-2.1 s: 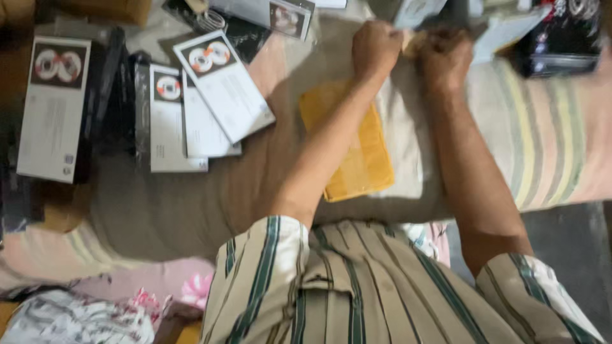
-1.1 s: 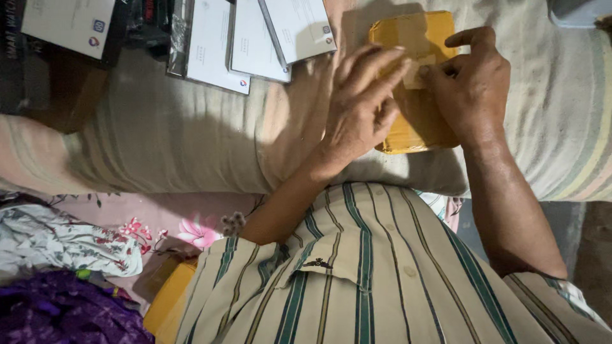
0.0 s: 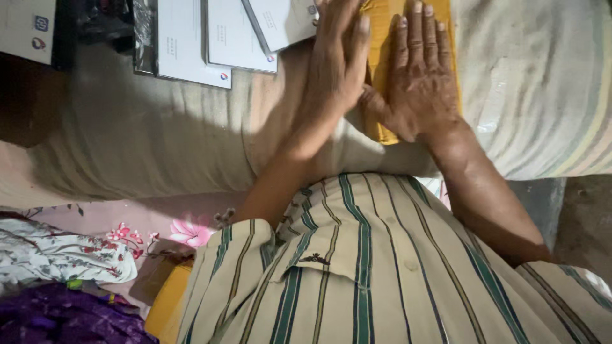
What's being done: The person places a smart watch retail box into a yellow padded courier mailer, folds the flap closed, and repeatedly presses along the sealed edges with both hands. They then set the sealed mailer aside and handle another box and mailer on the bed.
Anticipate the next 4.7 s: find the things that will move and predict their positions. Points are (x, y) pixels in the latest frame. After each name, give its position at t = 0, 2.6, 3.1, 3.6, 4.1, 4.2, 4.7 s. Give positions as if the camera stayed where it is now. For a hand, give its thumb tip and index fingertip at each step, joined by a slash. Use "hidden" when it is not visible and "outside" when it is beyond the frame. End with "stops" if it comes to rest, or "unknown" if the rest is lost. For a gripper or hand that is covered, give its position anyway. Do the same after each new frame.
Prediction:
yellow taped cardboard mailer box: (409, 63) (419, 58) (423, 42) (423, 25) (426, 71) (432, 75) (402, 65)
left hand: (358, 33)/(351, 1) (417, 32)/(400, 5) (411, 29)/(352, 2) outside (390, 51)/(382, 39) (401, 72)/(398, 44) (408, 22)/(399, 15)
right hand: (357, 89)/(406, 20) (440, 35)/outside (495, 33)/(523, 16) (501, 2)/outside (550, 54)/(525, 47) (556, 85)/(537, 51) (418, 40)/(423, 20)

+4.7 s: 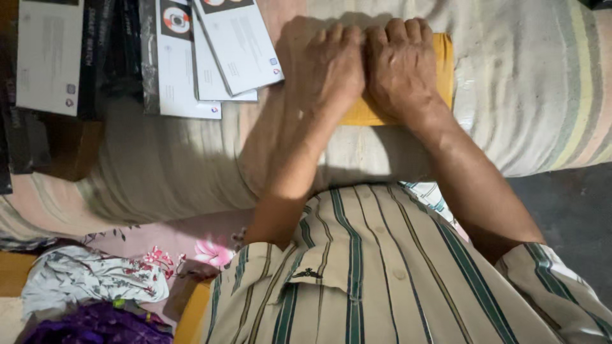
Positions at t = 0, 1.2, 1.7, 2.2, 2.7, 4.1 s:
yellow taped cardboard mailer box: (384, 79) (389, 85) (389, 79) (388, 77) (389, 74) (385, 66)
left hand: (363, 42)/(357, 37) (350, 139)/(341, 75) (355, 131)/(353, 76) (363, 130)/(356, 71) (363, 127)/(358, 71) (376, 56)/(362, 20)
right hand: (374, 56)/(377, 39) (375, 134)/(391, 63) (372, 133)/(394, 66) (374, 125)/(384, 65) (377, 127)/(391, 71) (377, 64)/(382, 24)

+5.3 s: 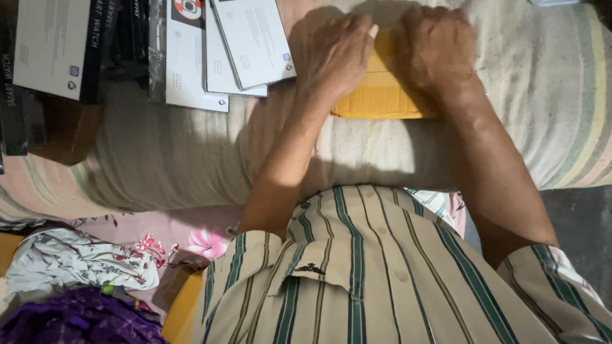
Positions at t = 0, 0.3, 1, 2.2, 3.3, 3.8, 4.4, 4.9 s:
left hand: (364, 33)/(358, 37) (380, 54)/(367, 18) (363, 63)/(350, 25) (382, 54)/(367, 26) (368, 51)/(360, 22) (383, 46)/(359, 24) (375, 48)/(361, 20) (370, 64)/(329, 29)
right hand: (405, 34)/(415, 33) (401, 55)/(419, 21) (405, 69)/(448, 27) (412, 53)/(440, 25) (413, 53)/(436, 21) (401, 46)/(438, 11) (409, 51)/(427, 11) (450, 63)/(489, 21)

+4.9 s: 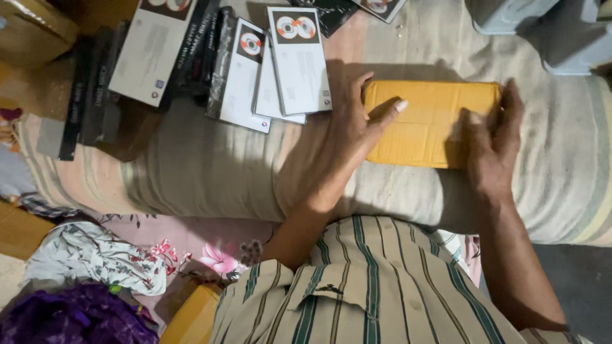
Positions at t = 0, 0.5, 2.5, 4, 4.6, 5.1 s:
yellow cardboard mailer box with flaps: hidden hidden hidden (457, 130) (448, 132) (430, 138)
black Ultra smart watch retail box: hidden hidden hidden hidden (592, 138) (446, 86)
left hand: (401, 108)/(368, 76) (409, 112)/(365, 72) outside (389, 38)/(379, 34) (428, 101)/(407, 52) (419, 97)/(421, 87)
right hand: (475, 115)/(512, 83) (441, 108)/(487, 82) (383, 171)/(385, 153) (519, 170)/(545, 144) outside (506, 98)/(492, 93)

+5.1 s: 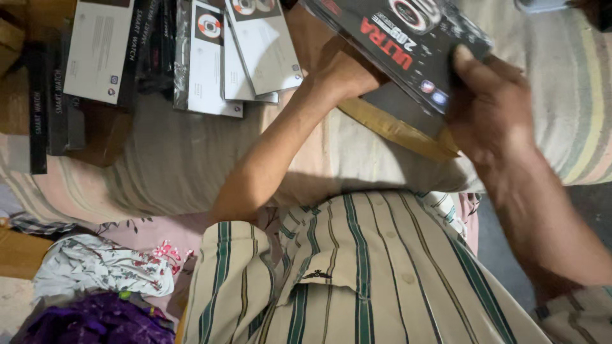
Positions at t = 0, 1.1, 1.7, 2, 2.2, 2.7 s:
yellow cardboard mailer box with flaps: (406, 100) (406, 97) (401, 96) (399, 95) (397, 89) (396, 89)
black Ultra smart watch retail box: (402, 38) (411, 99) (412, 103) (392, 77) stops
left hand: (389, 59)/(390, 48) (405, 130)/(433, 81) (391, 131)/(391, 103) (369, 126)/(359, 75) (338, 96)/(316, 59) (345, 84)/(326, 69)
right hand: (469, 43)/(455, 41) (452, 100)/(475, 65) (495, 120)/(474, 114) (425, 156)/(415, 123) (416, 129)/(455, 93) (432, 107)/(483, 56)

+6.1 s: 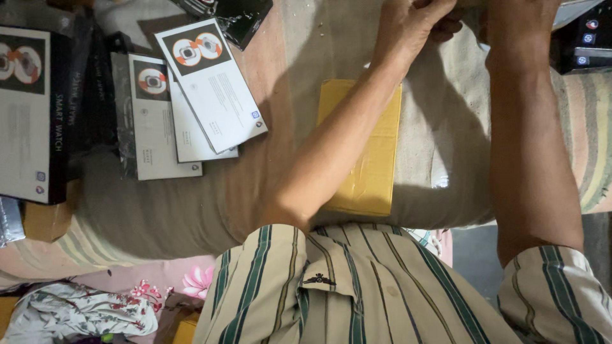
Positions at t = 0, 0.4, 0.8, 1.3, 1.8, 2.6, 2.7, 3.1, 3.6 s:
yellow cardboard mailer box with flaps: (360, 148) (360, 148) (360, 148) (360, 135) (362, 135) (366, 136) (365, 135) (353, 138) (353, 118)
piece of tan packing tape: hidden hidden (452, 67) (385, 143) (357, 148) (353, 150) (352, 149) (349, 140) (347, 130)
right hand: outside (447, 16)/(460, 17) (461, 78)/(492, 71) (406, 139)/(432, 120) (371, 146)/(390, 131) (402, 140)/(425, 127) (373, 164)/(393, 136) (299, 193)/(338, 118) (403, 176)/(388, 160)

